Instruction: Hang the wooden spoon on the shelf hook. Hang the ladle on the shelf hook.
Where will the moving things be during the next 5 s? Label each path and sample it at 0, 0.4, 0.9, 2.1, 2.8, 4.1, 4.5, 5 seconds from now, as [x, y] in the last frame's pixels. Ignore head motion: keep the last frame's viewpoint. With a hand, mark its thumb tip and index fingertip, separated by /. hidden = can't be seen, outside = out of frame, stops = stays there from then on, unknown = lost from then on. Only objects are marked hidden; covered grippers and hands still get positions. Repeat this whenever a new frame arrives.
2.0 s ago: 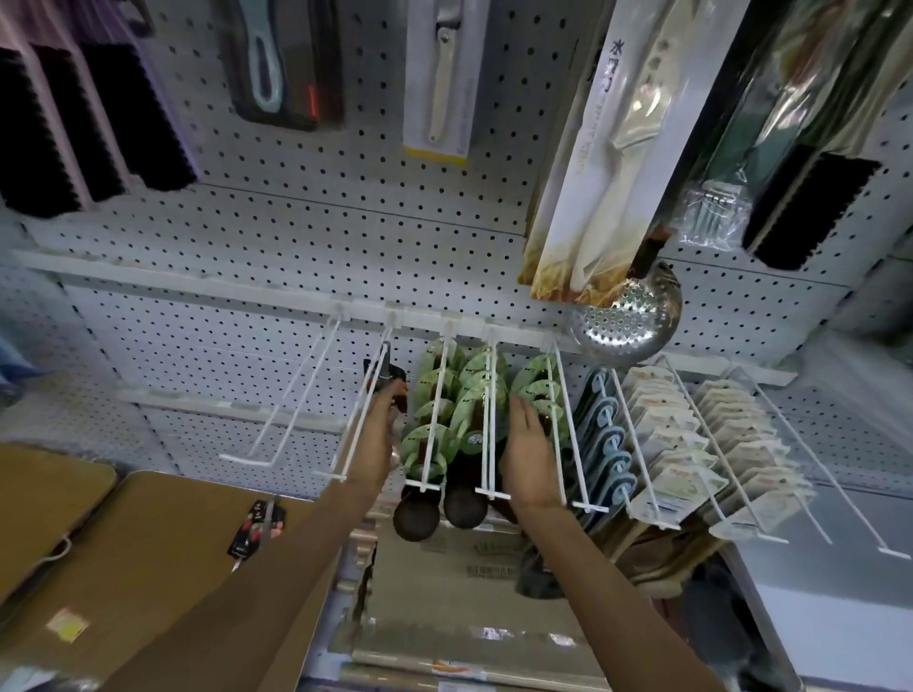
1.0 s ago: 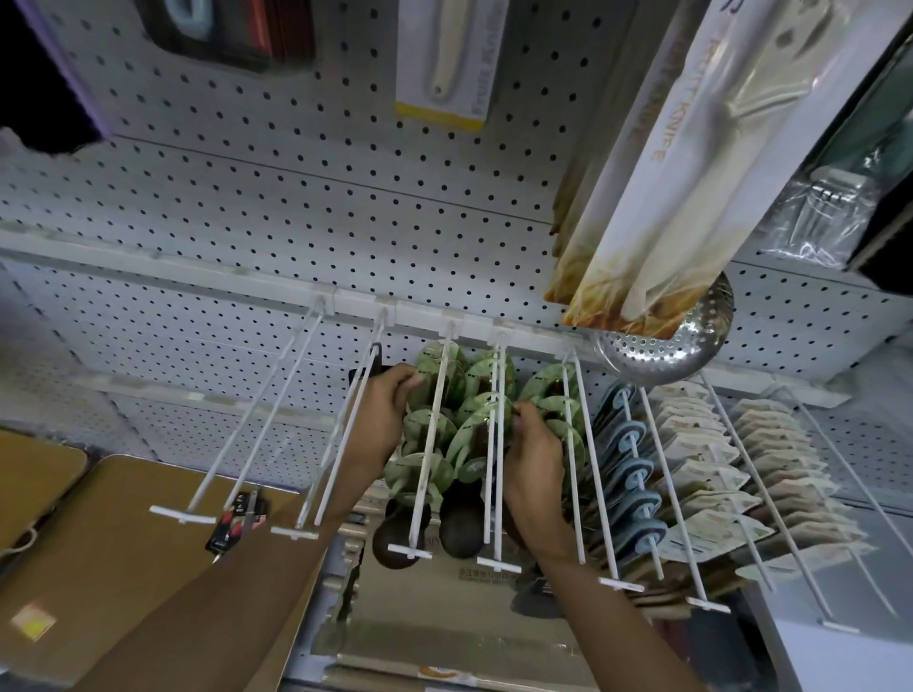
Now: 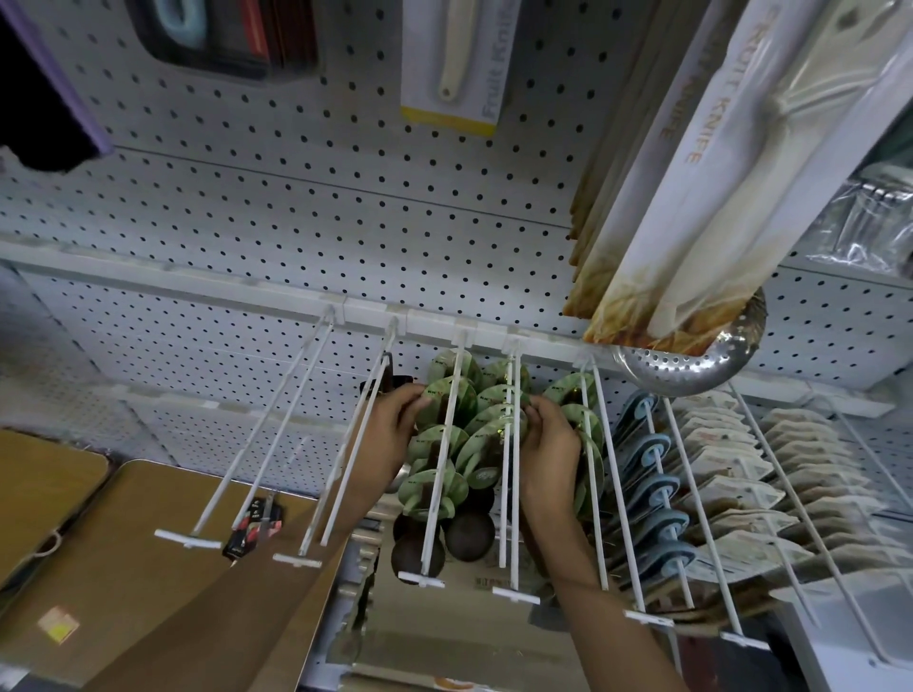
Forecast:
dark wooden spoon with green tag: [425, 519] [429, 527] [426, 526] [420, 519] [424, 515] [426, 512] [427, 509] [436, 502]
dark wooden spoon with green tag: [476, 492] [476, 499] [475, 497] [474, 506] [479, 510] [486, 540] [478, 518] [485, 515]
left hand: [427, 398]/[445, 402] [407, 427]/[416, 398] [421, 446]/[422, 463] [400, 449]/[413, 425] [407, 490]/[410, 499] [405, 479]/[416, 484] [401, 512]/[402, 482] [318, 604]/[326, 549]
right hand: [541, 429]/[521, 405] [542, 452]/[526, 411] [543, 442]/[527, 423] [542, 485]/[532, 448] [524, 473]/[528, 474] [536, 497]/[523, 516] [528, 514]/[528, 490] [452, 599]/[445, 559]

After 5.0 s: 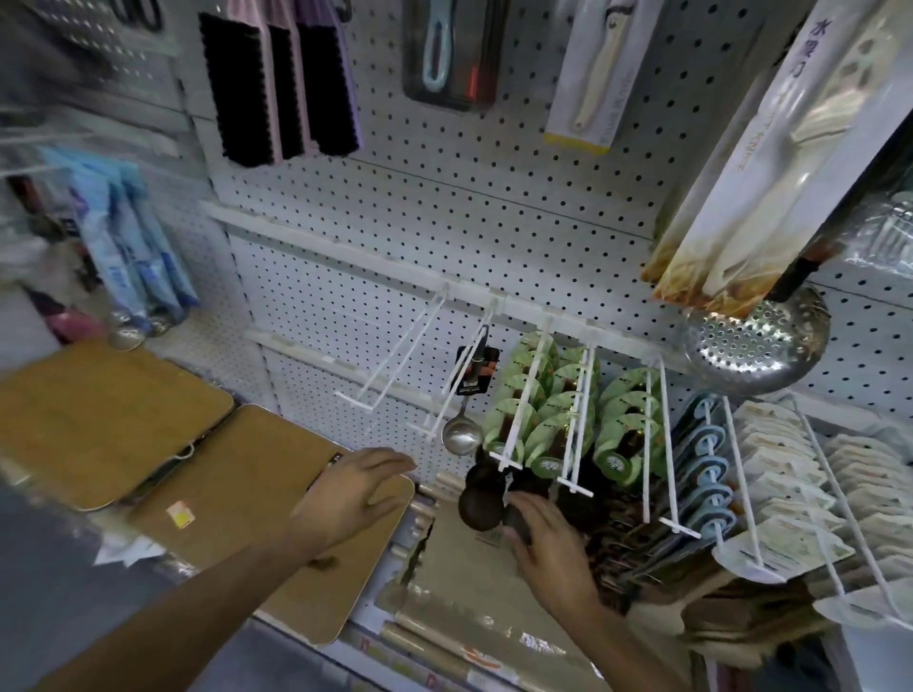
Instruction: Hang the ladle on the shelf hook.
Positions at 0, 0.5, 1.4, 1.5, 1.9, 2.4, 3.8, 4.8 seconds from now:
steel ladle with black label card: [312, 502] [312, 502] [312, 502] [312, 502] [302, 524] [251, 509] [324, 539] [349, 542]
steel ladle with black label card: [331, 504] [331, 504] [331, 504] [331, 504] [324, 515] [295, 508] [403, 550] [426, 468]
left hand: [405, 500]/[415, 465] [275, 523]/[294, 478] [289, 509]/[290, 494] [297, 509]/[297, 499] [291, 535]/[295, 530] [232, 528]/[236, 523] [308, 566]/[314, 557] [336, 570]/[344, 552]
right hand: [508, 528]/[506, 497] [333, 521]/[349, 481] [317, 502]/[329, 505] [317, 516]/[321, 522] [320, 530]/[318, 527] [283, 527]/[293, 509] [395, 561]/[405, 540] [418, 476]/[422, 467]

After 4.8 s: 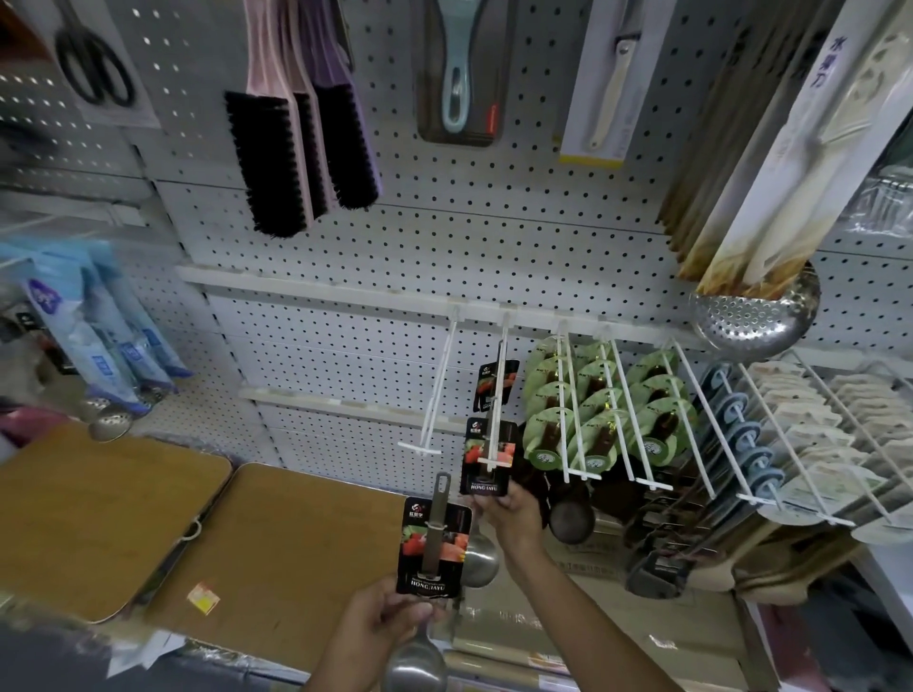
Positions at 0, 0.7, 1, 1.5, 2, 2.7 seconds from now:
steel ladle with black label card: [428, 585] [420, 577] [432, 576] [475, 584] [473, 574] [478, 529]
steel ladle with black label card: [485, 492] [483, 446] [489, 428] stops
left hand: [428, 617]/[428, 596] [416, 609]/[421, 591] [428, 602]/[433, 584] [470, 611]/[472, 593] [469, 611]/[469, 601] [476, 561]/[479, 555]
right hand: [475, 501]/[476, 491] [473, 491]/[481, 465] [466, 555]/[456, 515] [480, 549]/[478, 541] [475, 533]/[477, 534] [480, 495]/[484, 496]

